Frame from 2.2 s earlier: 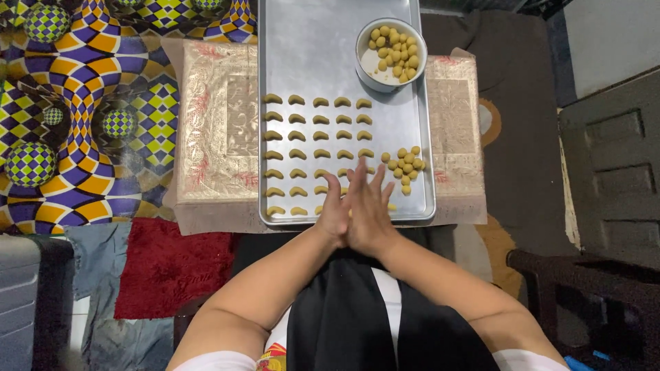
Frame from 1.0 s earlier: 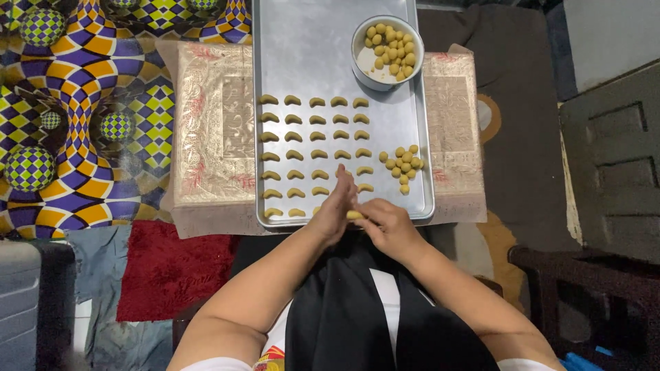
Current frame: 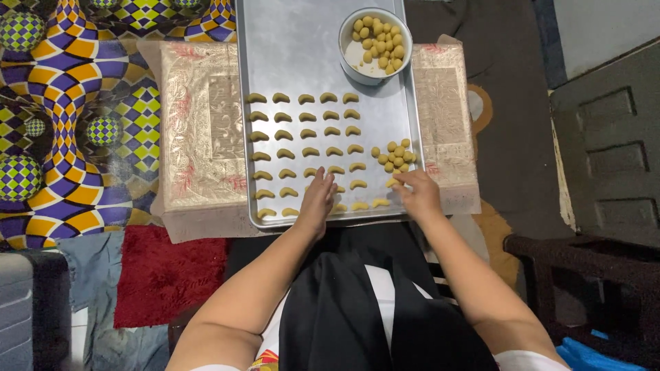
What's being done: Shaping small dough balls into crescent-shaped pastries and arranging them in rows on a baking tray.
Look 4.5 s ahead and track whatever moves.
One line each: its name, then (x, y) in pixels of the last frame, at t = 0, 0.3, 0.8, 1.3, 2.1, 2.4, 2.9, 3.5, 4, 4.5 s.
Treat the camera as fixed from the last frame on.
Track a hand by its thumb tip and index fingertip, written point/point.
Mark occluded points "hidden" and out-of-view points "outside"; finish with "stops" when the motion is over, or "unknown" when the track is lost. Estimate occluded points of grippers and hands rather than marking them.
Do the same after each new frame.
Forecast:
yellow dough piece: (393, 183) (380, 184) (376, 183) (377, 184) (377, 184) (377, 184) (377, 184) (377, 184) hidden hidden
left hand: (330, 171)/(320, 169) (336, 175)/(325, 172) (336, 176)/(327, 175) (338, 175)/(332, 176) (309, 169)/(346, 168) (314, 250)/(326, 170) (294, 166)/(358, 156) (316, 166)/(363, 176) (301, 165)/(356, 162) (307, 169)/(354, 163)
right hand: (393, 186)/(394, 175) (381, 188)/(382, 179) (376, 190)/(377, 180) (394, 188)/(403, 178) (307, 262)/(303, 187) (331, 212)/(345, 159) (328, 211)/(337, 168) (322, 216)/(333, 170) (318, 253)/(336, 178) (337, 195)/(367, 153)

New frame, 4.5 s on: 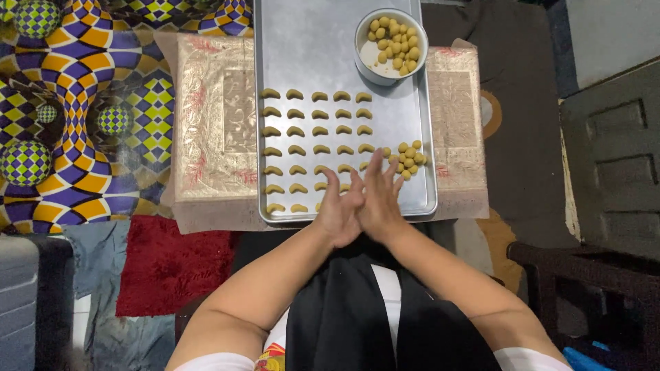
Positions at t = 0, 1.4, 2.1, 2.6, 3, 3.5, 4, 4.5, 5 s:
left hand: (320, 166)/(366, 162) (329, 157)/(383, 164) (326, 171)/(371, 176) (331, 171)/(368, 174) (329, 173)/(377, 183) (330, 161)/(383, 164) (324, 165)/(371, 164) (324, 172)/(359, 168) (329, 167)/(369, 168)
right hand: (350, 192)/(380, 151) (337, 211)/(364, 157) (349, 206)/(375, 150) (349, 206)/(376, 148) (357, 201)/(381, 147) (331, 242)/(359, 170) (335, 246)/(353, 176) (353, 189)/(384, 147) (348, 216)/(380, 151)

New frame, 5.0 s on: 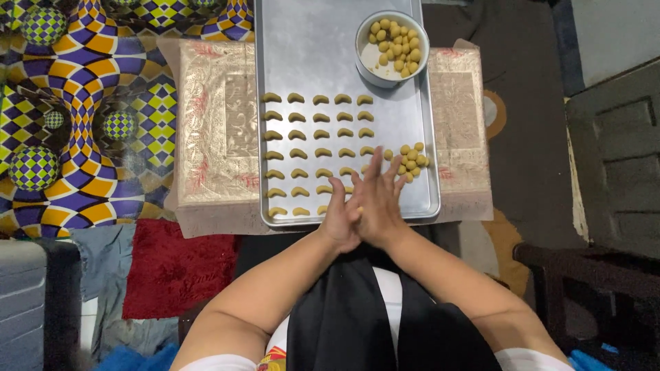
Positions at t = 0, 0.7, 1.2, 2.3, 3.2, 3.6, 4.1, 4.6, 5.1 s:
yellow dough piece: hidden (361, 208) (371, 210) (387, 171) stops
yellow dough piece: (408, 177) (408, 177) (408, 177) (408, 177) (408, 177) (408, 177) (409, 151) (412, 146) (383, 171)
left hand: (329, 169)/(370, 169) (317, 177)/(358, 173) (361, 183)/(353, 170) (343, 185)/(337, 177) (341, 183)/(336, 177) (339, 189)/(335, 179) (342, 199)/(338, 181) stops
right hand: (348, 218)/(381, 152) (354, 218)/(359, 197) (360, 224)/(360, 227) (387, 176)/(388, 169) (389, 176)/(392, 163) (401, 188)/(414, 171) (405, 156)/(413, 145) (409, 150)/(414, 142) (399, 139)/(400, 136)

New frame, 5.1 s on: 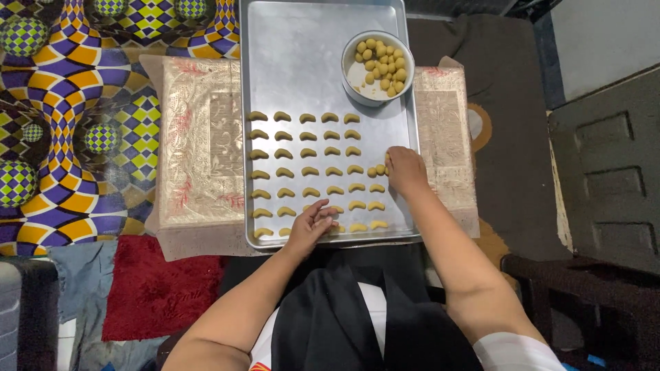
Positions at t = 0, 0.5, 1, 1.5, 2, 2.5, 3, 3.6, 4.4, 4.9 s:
yellow dough piece: (370, 196) (334, 229) hidden hidden hidden hidden hidden hidden hidden (347, 240)
left hand: (330, 219)/(327, 201) (322, 191)/(355, 197) (307, 192)/(355, 190) (320, 211)/(369, 206) (313, 200)/(352, 198) (311, 202)/(362, 198) (323, 204)/(369, 209) (308, 196)/(373, 194) (310, 208)/(349, 191) (300, 201)/(361, 192)
right hand: (387, 160)/(388, 156) (332, 233)/(334, 214) (346, 220)/(358, 174) (324, 231)/(353, 186) (315, 301)/(327, 225) (342, 219)/(365, 179) (338, 220)/(370, 180) (329, 232)/(356, 181) (345, 224)/(376, 173) (371, 243)/(367, 175)

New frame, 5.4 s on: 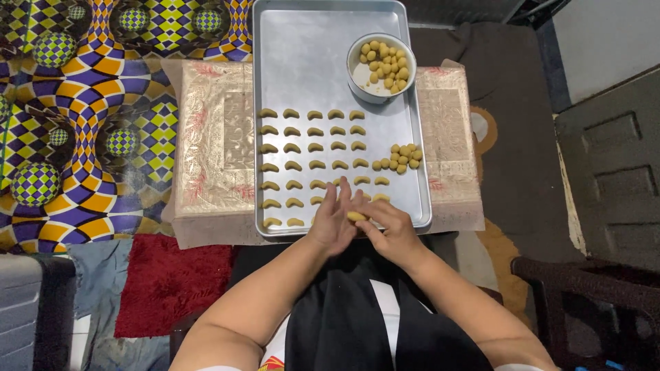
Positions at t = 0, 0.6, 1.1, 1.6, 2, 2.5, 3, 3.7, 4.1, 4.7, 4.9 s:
yellow dough piece: (356, 216) (356, 203) (376, 126) (373, 118) stops
left hand: (324, 181)/(342, 178) (343, 175)/(328, 169) (344, 176)/(342, 173) (348, 180)/(345, 174) (348, 183)/(345, 177) (346, 185)/(346, 185) (327, 178)/(372, 188) (324, 178)/(356, 196) (324, 172)/(383, 184) (308, 175)/(358, 171) (333, 171)/(378, 181)
right hand: (354, 220)/(351, 208) (353, 206)/(353, 201) (378, 131)/(380, 123) (375, 123)/(377, 118) (379, 137)/(384, 128) (373, 167)/(376, 160) (342, 202)/(346, 164) (344, 197)/(363, 160) (340, 203)/(365, 157) (332, 231)/(342, 182) (331, 215)/(362, 170)

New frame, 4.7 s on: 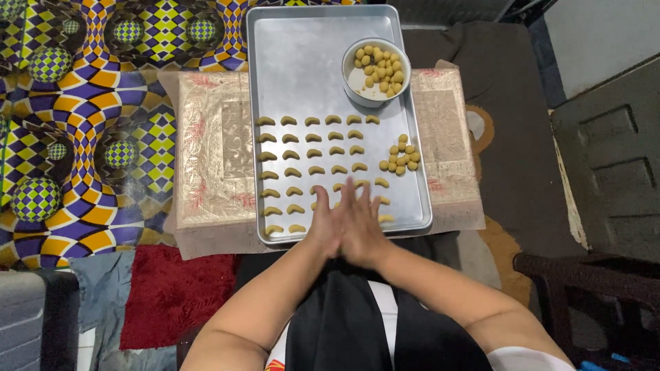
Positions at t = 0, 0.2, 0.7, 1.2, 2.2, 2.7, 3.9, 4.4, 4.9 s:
left hand: (308, 179)/(358, 174) (333, 175)/(378, 183) (324, 178)/(366, 187) (308, 179)/(362, 178) (329, 175)/(368, 176) (315, 181)/(364, 184) (316, 182)/(359, 174) (313, 183)/(375, 181) (321, 183)/(347, 185)
right hand: (333, 234)/(342, 185) (332, 218)/(361, 173) (322, 266)/(332, 200) (341, 221)/(354, 176) (333, 225)/(354, 177) (329, 261)/(341, 193) (332, 217)/(358, 173) (337, 214)/(368, 164) (352, 219)/(350, 206)

